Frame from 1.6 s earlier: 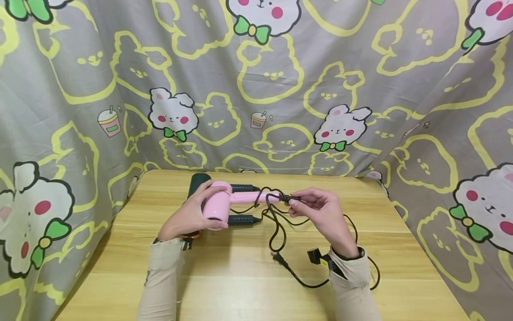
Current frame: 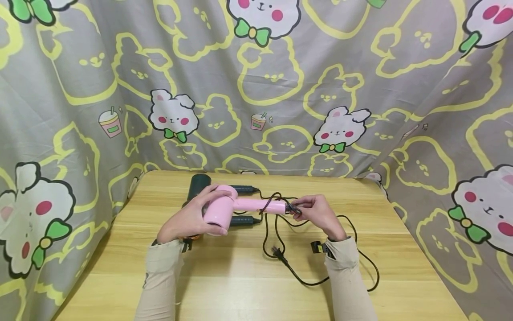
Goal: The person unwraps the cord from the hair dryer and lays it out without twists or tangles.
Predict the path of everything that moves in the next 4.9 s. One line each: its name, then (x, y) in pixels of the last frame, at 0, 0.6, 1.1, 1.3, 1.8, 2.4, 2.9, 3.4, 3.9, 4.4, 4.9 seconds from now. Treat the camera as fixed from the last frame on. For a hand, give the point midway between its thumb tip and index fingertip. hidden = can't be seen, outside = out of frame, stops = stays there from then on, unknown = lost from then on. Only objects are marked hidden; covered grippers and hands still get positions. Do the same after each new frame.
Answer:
pink hair dryer: (231, 208) (237, 214) (238, 215) (237, 214) (232, 208) (229, 203) (227, 201) (225, 198) (229, 205) (240, 218) (237, 213)
black power cord of the pink hair dryer: (275, 214) (285, 202) (282, 195) (280, 196) (273, 204) (272, 212) (271, 218) (273, 226) (282, 215) (292, 197) (286, 200)
left hand: (229, 216) (237, 223) (238, 223) (237, 221) (232, 214) (230, 211) (227, 209) (223, 206) (227, 213) (237, 225) (236, 219)
right hand: (293, 208) (301, 192) (301, 187) (299, 190) (291, 206) (283, 222) (280, 234) (280, 232) (286, 206) (303, 186) (299, 196)

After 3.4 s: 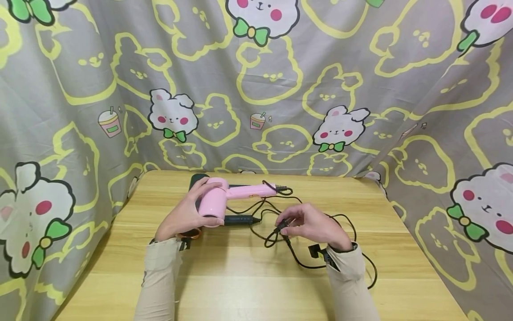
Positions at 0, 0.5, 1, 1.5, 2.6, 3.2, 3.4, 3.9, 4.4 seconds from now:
pink hair dryer: (224, 197) (228, 204) (240, 217) (237, 212) (209, 190) (190, 220) (199, 236) (213, 247) (219, 249)
black power cord of the pink hair dryer: (273, 225) (281, 214) (291, 197) (285, 199) (310, 223) (345, 225) (349, 253) (329, 257) (321, 257)
left hand: (222, 206) (227, 213) (237, 224) (235, 219) (205, 199) (187, 230) (195, 245) (212, 256) (217, 258)
right hand: (279, 230) (286, 205) (303, 186) (299, 195) (348, 217) (454, 193) (450, 172) (346, 157) (306, 172)

